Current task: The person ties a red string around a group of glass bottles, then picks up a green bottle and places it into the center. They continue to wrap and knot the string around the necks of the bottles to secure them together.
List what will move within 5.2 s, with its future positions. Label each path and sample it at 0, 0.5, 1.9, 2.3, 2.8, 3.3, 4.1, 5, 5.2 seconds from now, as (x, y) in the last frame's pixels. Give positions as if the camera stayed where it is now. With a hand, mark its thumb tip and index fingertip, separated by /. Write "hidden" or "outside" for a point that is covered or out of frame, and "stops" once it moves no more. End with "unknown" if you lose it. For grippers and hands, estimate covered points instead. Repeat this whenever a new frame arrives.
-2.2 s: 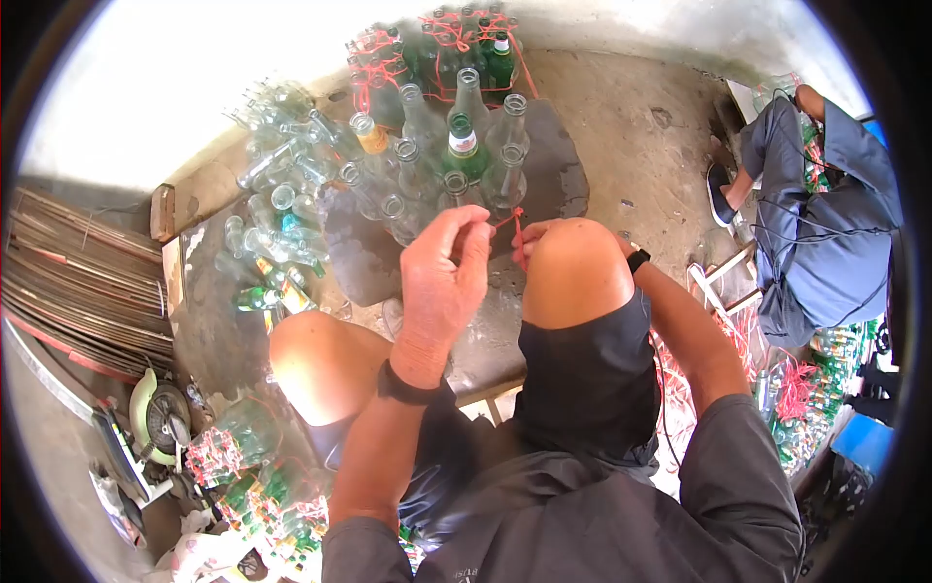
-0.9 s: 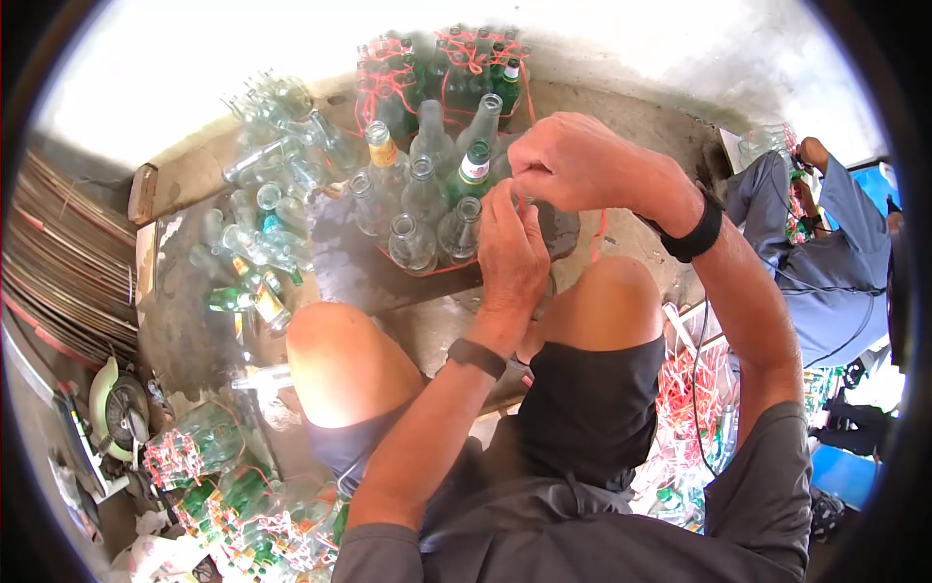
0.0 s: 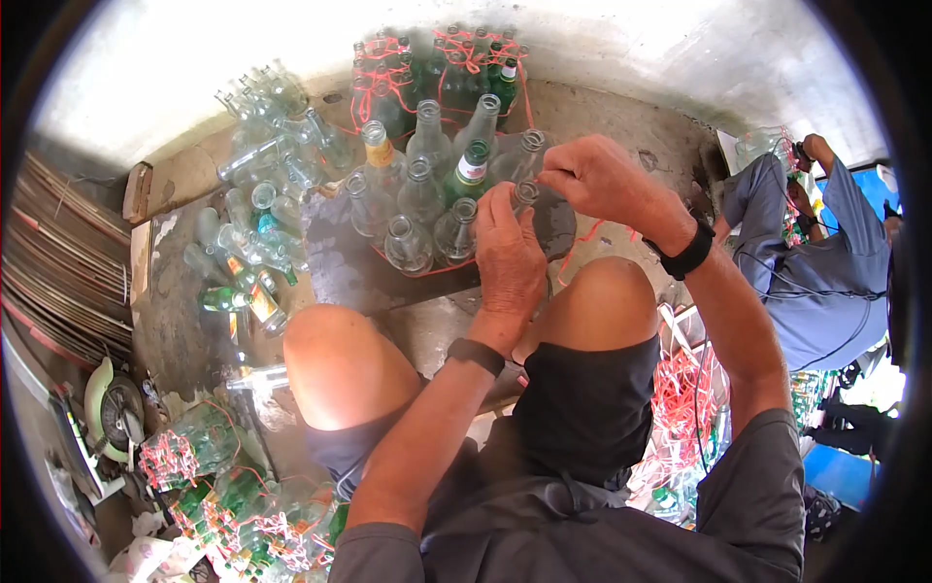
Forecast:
red plastic string: (527, 185) (523, 206) (557, 204) (504, 198) (381, 231) (372, 236) (379, 224) (371, 219) (373, 219)
left hand: (528, 213)/(511, 184) (526, 213)/(505, 182) (493, 231)/(514, 231) (484, 239)/(506, 242) (414, 249)/(448, 248) (404, 251)/(435, 249) unknown
right hand: (546, 177)/(570, 180) (553, 221)/(562, 220) (654, 172)/(656, 177) (596, 90)/(608, 98) (335, 132)/(355, 127) (311, 189)/(320, 175) (425, 102)/(451, 95) (388, 70)/(399, 68) (385, 81)/(403, 77)

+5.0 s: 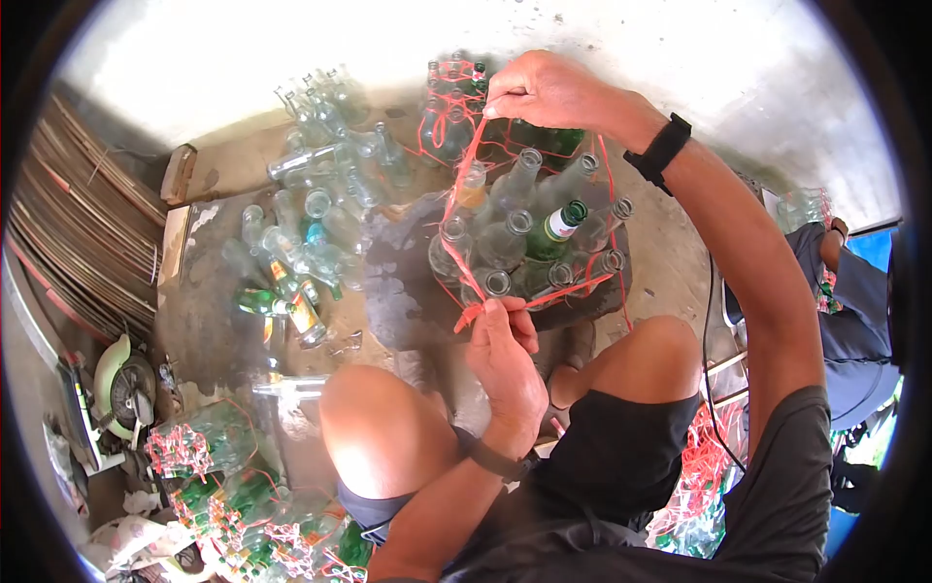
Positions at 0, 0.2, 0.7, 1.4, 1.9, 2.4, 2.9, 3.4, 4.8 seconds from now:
red plastic string: (460, 265) (459, 264) (459, 265) (468, 297) (501, 295) (505, 293) (503, 292) (489, 295) (514, 286)
left hand: (490, 301)/(519, 304) (491, 302)/(519, 305) (488, 301)/(517, 303) (522, 303)/(524, 286) (558, 306)/(531, 275) (562, 290)/(533, 263) (559, 287)/(527, 264) (553, 286)/(524, 263) (560, 284)/(534, 261)
right hand: (492, 109)/(502, 108) (483, 118)/(501, 116) (515, 154)/(534, 156) (603, 177)/(591, 180) (631, 213)/(611, 194) (617, 229)/(612, 209) (619, 227)/(627, 220) (618, 229)/(627, 231) (607, 293)/(624, 292)

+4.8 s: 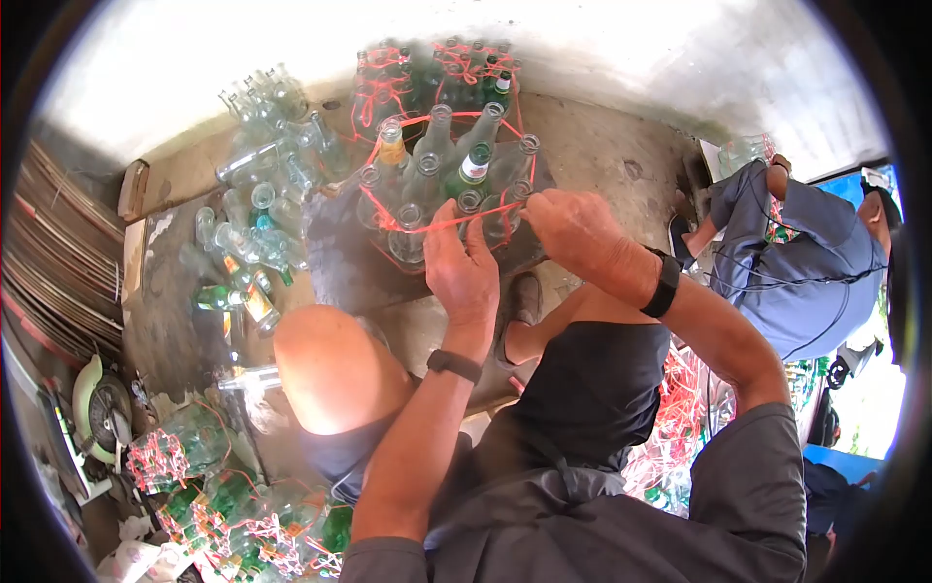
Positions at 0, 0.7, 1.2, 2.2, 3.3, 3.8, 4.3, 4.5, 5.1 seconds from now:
red plastic string: (434, 226) (448, 222) (444, 223) (453, 222) (458, 217) (462, 217) (451, 221) stops
left hand: (476, 217)/(450, 201) (524, 258)/(499, 222) (528, 210)/(513, 189) (525, 202)/(506, 185) (517, 229)/(509, 215) (509, 224)/(521, 232) (484, 220)/(485, 229) stops
right hand: (525, 222)/(542, 219) (526, 239)/(525, 230) (516, 204)/(522, 200) (503, 177)/(520, 161) (550, 228)/(554, 222) (557, 279)/(554, 274) (504, 193)/(501, 197) (501, 201)/(501, 210) (508, 195)/(504, 182)

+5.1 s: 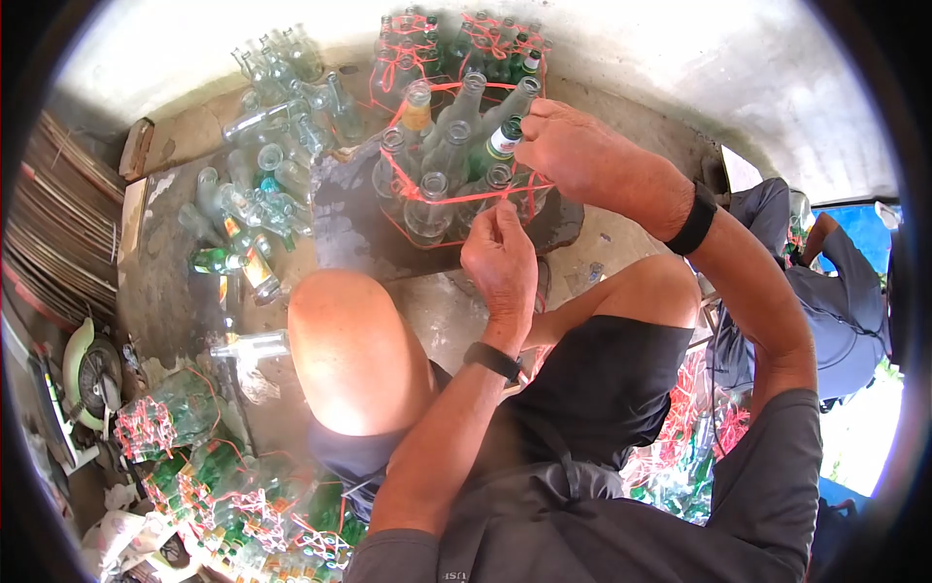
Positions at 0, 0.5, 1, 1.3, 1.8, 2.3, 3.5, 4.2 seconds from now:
left hand: (503, 203)/(510, 210) (506, 201)/(518, 213) (515, 202)/(527, 213) (518, 196)/(533, 213) (524, 193)/(534, 209) (523, 194)/(537, 203) (528, 189)/(542, 191) (519, 208)/(530, 209)
right hand: (538, 176)/(535, 162) (547, 143)/(538, 141) (550, 157)/(554, 149) (548, 141)/(552, 132) (538, 116)/(537, 112) (521, 101)/(514, 105) (500, 111)/(497, 113) (524, 104)/(510, 121)

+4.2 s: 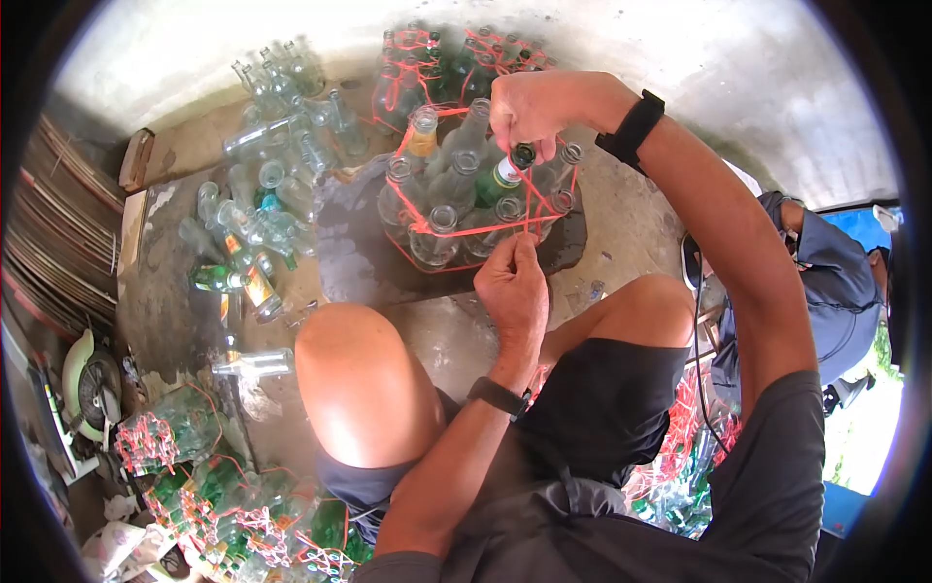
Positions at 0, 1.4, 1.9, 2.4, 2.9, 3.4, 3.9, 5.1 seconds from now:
red plastic string: (489, 227) (488, 229) (528, 207) (510, 205) (508, 209) (506, 215) (472, 224) (463, 225)
left hand: (526, 237)/(536, 237) (507, 249)/(507, 248) (502, 181)/(501, 183) (478, 182)/(466, 185) (473, 209)/(460, 214) (477, 218)/(468, 218) (460, 246)/(459, 245) (461, 230)/(468, 256)
right hand: (531, 131)/(517, 147) (539, 214)/(509, 155) (537, 206)/(513, 168) (537, 204)/(520, 178) (534, 213)/(507, 162) (530, 216)/(503, 160) (529, 204)/(503, 161) (495, 203)/(500, 193)

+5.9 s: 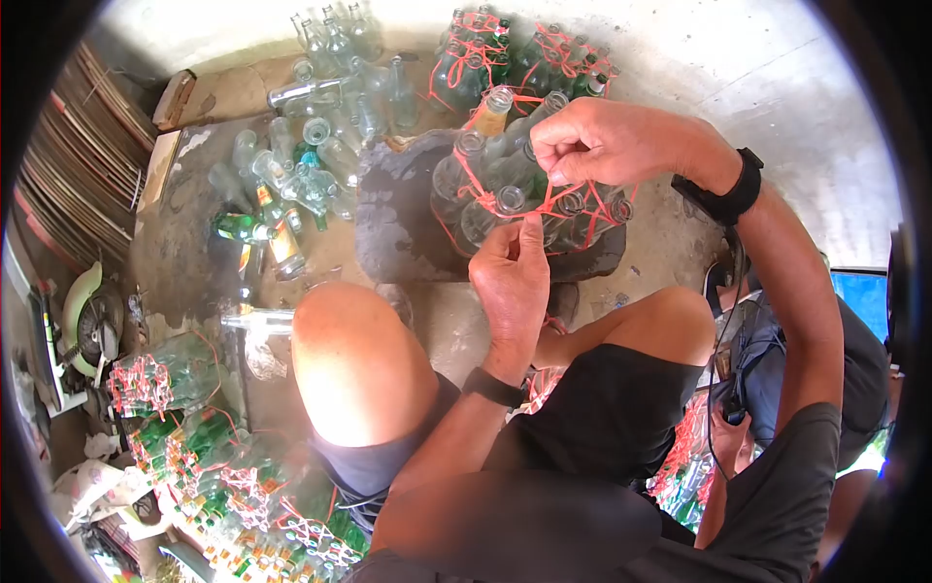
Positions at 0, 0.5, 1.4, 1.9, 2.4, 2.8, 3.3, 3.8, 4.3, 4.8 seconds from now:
red plastic string: (543, 210) (545, 207) (541, 204) (527, 213) (520, 217) (521, 213) (539, 201) (522, 199) (476, 200) (484, 200)
left hand: (532, 216)/(536, 232) (536, 213)/(543, 221) (535, 213)/(547, 219) (520, 227)/(530, 230) (516, 225)/(523, 236) (512, 232)/(510, 236) (513, 179)/(509, 178) (480, 192)/(472, 192) (457, 195)/(458, 195) (478, 184)/(478, 194)
right hand: (560, 186)/(572, 178) (573, 146)/(581, 139) (535, 132)/(531, 131) (537, 131)/(528, 141) (553, 207)/(529, 136) (549, 197)/(530, 142) (546, 197)/(533, 158) (544, 201)/(529, 150) (544, 193)/(528, 146) (510, 183)/(499, 184)

